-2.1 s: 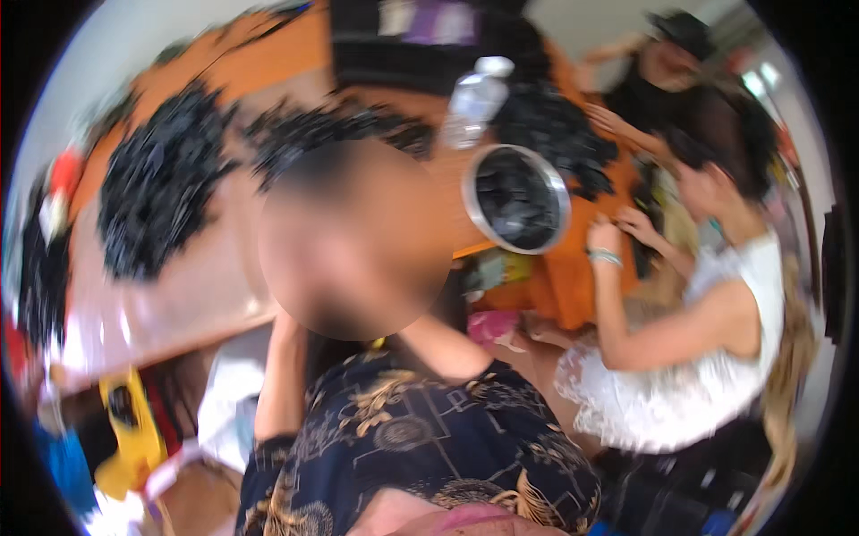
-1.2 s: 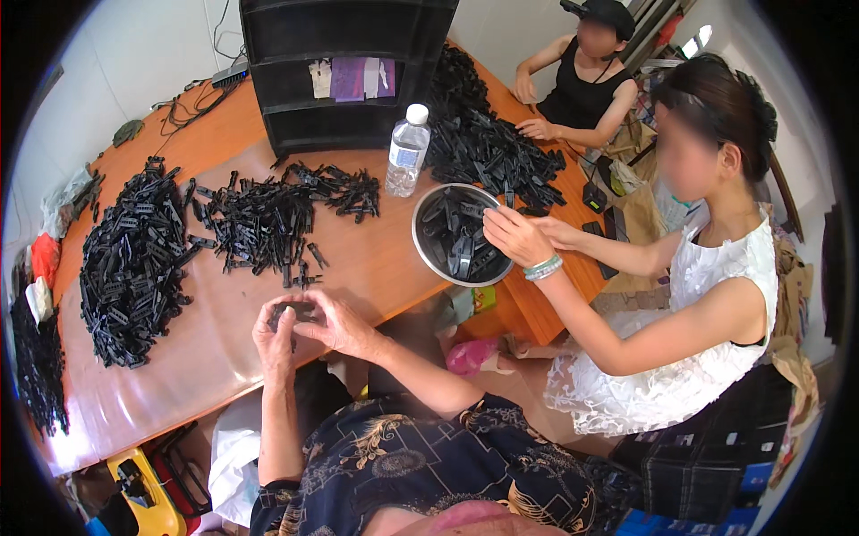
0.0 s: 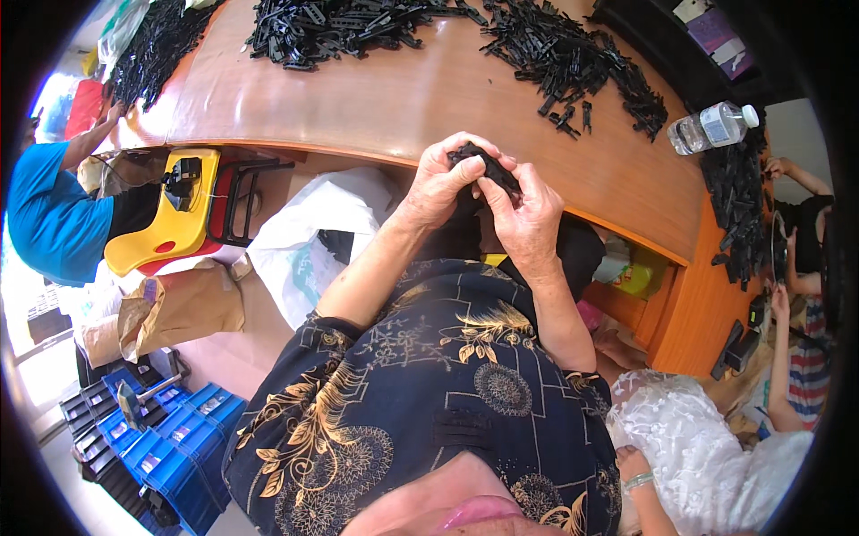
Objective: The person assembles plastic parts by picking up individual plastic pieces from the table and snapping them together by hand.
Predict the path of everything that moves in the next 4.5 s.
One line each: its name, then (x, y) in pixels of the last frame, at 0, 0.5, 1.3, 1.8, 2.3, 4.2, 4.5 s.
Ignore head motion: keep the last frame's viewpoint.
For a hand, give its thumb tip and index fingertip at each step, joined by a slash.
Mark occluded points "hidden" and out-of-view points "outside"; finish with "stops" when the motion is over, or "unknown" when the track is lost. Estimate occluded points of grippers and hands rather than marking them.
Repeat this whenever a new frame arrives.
black plastic clip assembly: (483, 165) (405, 185) hidden hidden hidden hidden hidden
wide black plastic piece: hidden hidden (471, 6) (467, 16) (513, 102) (541, 125) (529, 128)
narrow black plastic piece: hidden hidden hidden (587, 101) (574, 112) (562, 131) (554, 134)
left hand: (481, 159)/(493, 149) (412, 179)/(417, 178) (450, 28)/(459, 16) (470, 21)/(467, 22) (521, 104)/(526, 95) (540, 122)/(544, 120) (534, 123)/(539, 120)
right hand: (480, 177)/(498, 165) (473, 186)/(486, 165) (590, 122)/(598, 123) (594, 112)/(599, 112) (578, 123)/(578, 119) (553, 157)/(559, 138) (551, 160)/(561, 140)

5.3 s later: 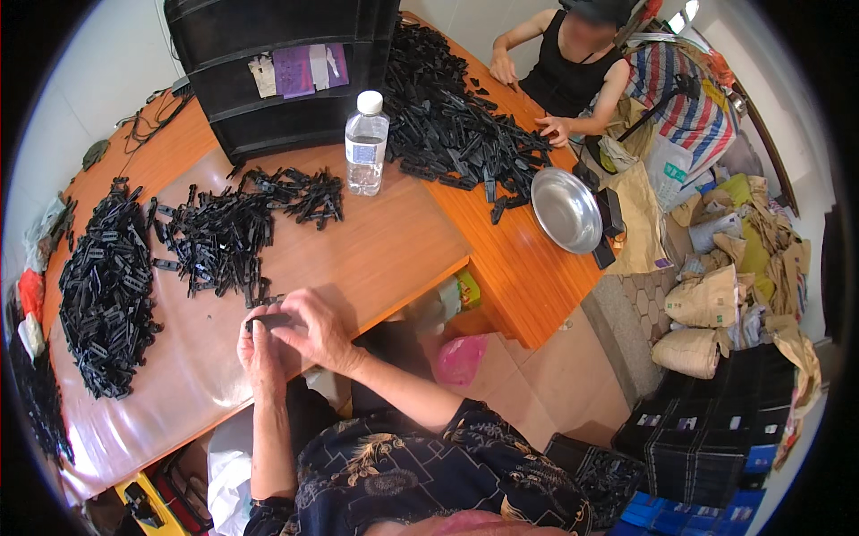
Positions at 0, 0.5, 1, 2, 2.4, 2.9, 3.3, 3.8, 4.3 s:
wide black plastic piece: (266, 322) (256, 351) (240, 371) hidden hidden hidden hidden hidden hidden
narrow black plastic piece: (279, 320) (270, 351) (255, 373) hidden hidden hidden hidden hidden hidden
wide black plastic piece: hidden hidden hidden (199, 327) (224, 351) (241, 334) stops
narrow black plastic piece: hidden hidden hidden (282, 273) (247, 342) (260, 325) stops
left hand: (257, 322)/(265, 309) (254, 357)/(258, 339) (236, 372)/(244, 362) (198, 340)/(189, 335) (235, 344)/(229, 342) (256, 327)/(248, 313) (259, 325)/(256, 315) stops
right hand: (278, 329)/(285, 307) (267, 368)/(262, 345) (256, 383)/(255, 371) (289, 274)/(288, 267) (262, 344)/(253, 332) (269, 328)/(269, 323) stops

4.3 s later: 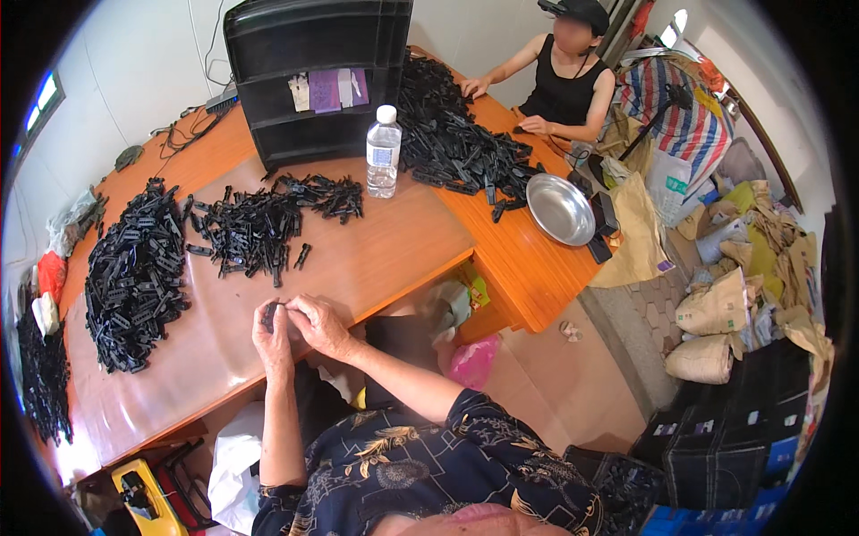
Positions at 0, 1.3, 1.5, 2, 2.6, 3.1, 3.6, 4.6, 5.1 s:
wide black plastic piece: (270, 316) (271, 337) (272, 343) (268, 347) (276, 343) (250, 467) hidden hidden hidden
narrow black plastic piece: (282, 307) (285, 331) (286, 338) (279, 342) (286, 343) (250, 463) hidden hidden hidden
narrow black plastic piece: (302, 255) (302, 255) (302, 255) (302, 255) (302, 255) (302, 255) (302, 255) (279, 295) (290, 308)
left hand: (279, 307)/(278, 301) (271, 337)/(272, 322) (266, 344)/(271, 329) (260, 350)/(263, 329) (264, 346)/(268, 331) (260, 464)/(252, 460) (174, 367)/(167, 357) (280, 310)/(274, 296) (284, 307)/(284, 301)
right hand: (292, 312)/(291, 309) (283, 348)/(288, 327) (285, 353)/(290, 335) (280, 362)/(282, 339) (288, 355)/(289, 341) (297, 332)/(296, 327) (321, 264)/(316, 255) (296, 301)/(297, 295) (308, 316)/(303, 312)

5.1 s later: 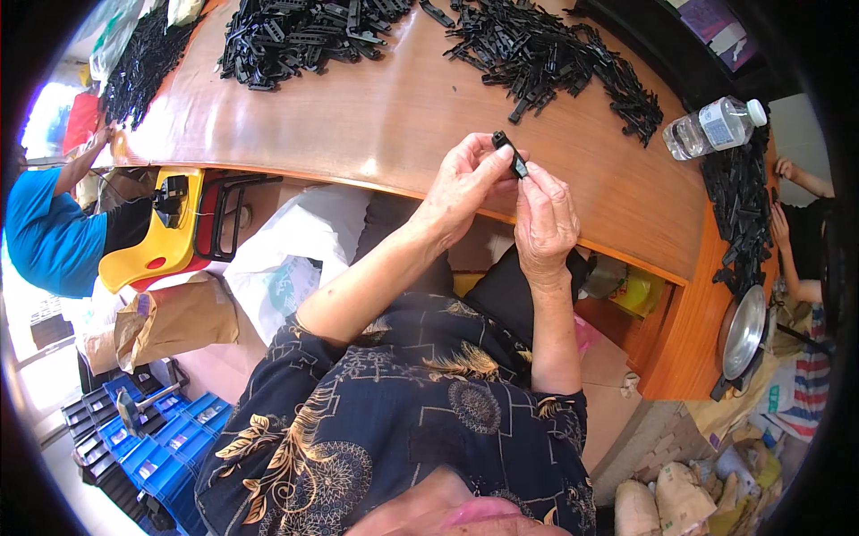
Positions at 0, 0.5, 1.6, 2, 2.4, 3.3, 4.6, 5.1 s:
wide black plastic piece: hidden hidden (366, 51) (408, 63) (458, 104) (487, 141) (474, 162) (474, 174)
narrow black plastic piece: hidden hidden (527, 116) (517, 123) (548, 116) (519, 141) (500, 173) (491, 183)
left hand: (507, 151)/(508, 143) (498, 158)/(505, 144) (352, 63)/(358, 49) (393, 61)/(400, 56) (451, 111)/(460, 95) (510, 149)/(510, 125) (475, 160)/(490, 142) (457, 165)/(488, 147)
right hand: (523, 184)/(525, 177) (497, 190)/(515, 170) (546, 112)/(533, 101) (541, 119)/(534, 112) (546, 126)/(550, 114) (517, 162)/(523, 157) (477, 179)/(496, 173) (474, 188)/(495, 191)

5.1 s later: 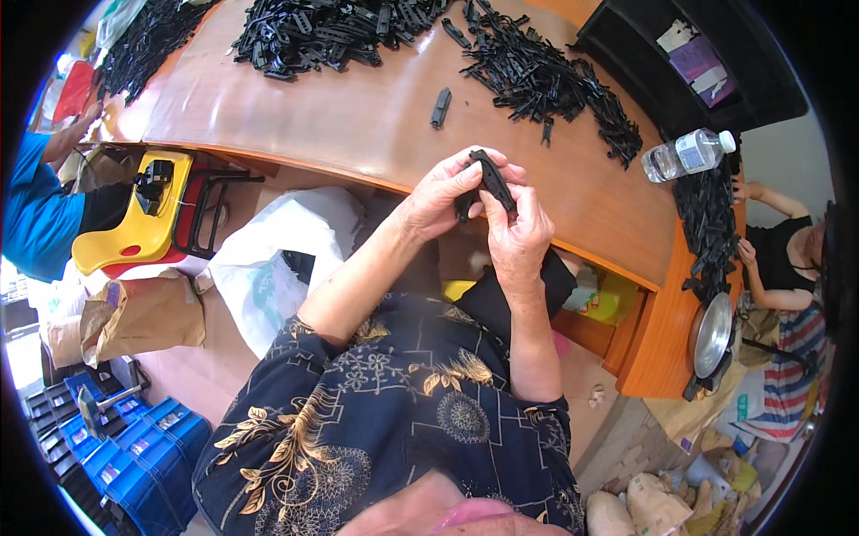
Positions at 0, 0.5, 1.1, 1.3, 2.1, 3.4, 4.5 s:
wide black plastic piece: (486, 178) (329, 217) hidden hidden hidden hidden hidden
narrow black plastic piece: (499, 188) (336, 214) hidden hidden hidden hidden hidden
wide black plastic piece: (440, 107) (440, 107) (440, 107) (458, 115) (439, 117) (439, 119) (426, 109)
narrow black plastic piece: (546, 131) (546, 131) (540, 138) (564, 159) (535, 168) (550, 161) (549, 165)
left hand: (475, 167)/(500, 156) (346, 224)/(344, 216) (408, 112)/(432, 102) (429, 109)/(450, 112) (405, 108)/(418, 103) (459, 125)/(456, 116) (447, 107)/(447, 102)
right hand: (484, 192)/(502, 196) (524, 156)/(543, 152) (540, 149)/(545, 148) (559, 164)/(559, 162) (530, 169)/(534, 165) (549, 166)/(550, 159) (549, 168)/(550, 163)

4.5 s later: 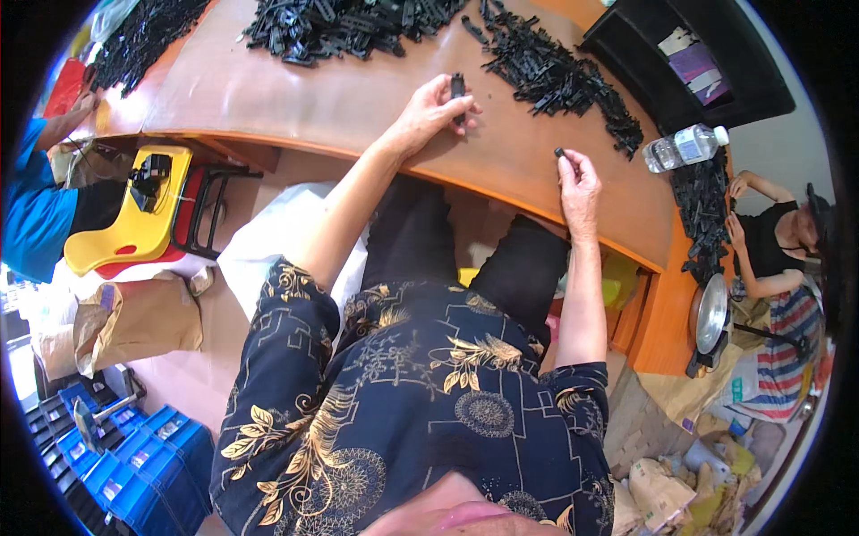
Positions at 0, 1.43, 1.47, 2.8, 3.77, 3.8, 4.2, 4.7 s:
wide black plastic piece: (458, 98) (450, 96) (450, 96) (494, 153) (493, 173) (490, 171) (482, 171) (490, 175)
narrow black plastic piece: (561, 155) (556, 156) (556, 156) (525, 161) (502, 180) (500, 177) (489, 176) (500, 183)
left hand: (472, 98)/(470, 94) (452, 93)/(453, 85) (451, 93)/(452, 86) (493, 158)/(500, 142) (502, 183)/(505, 172) (501, 180)/(503, 172) (492, 177)/(495, 169) (491, 182)/(497, 173)
right hand: (561, 159)/(561, 154) (551, 154)/(554, 151) (551, 154)/(553, 151) (521, 167)/(529, 162) (503, 187)/(501, 186) (501, 187)/(499, 186) (494, 189)/(497, 185) (497, 197)/(509, 181)

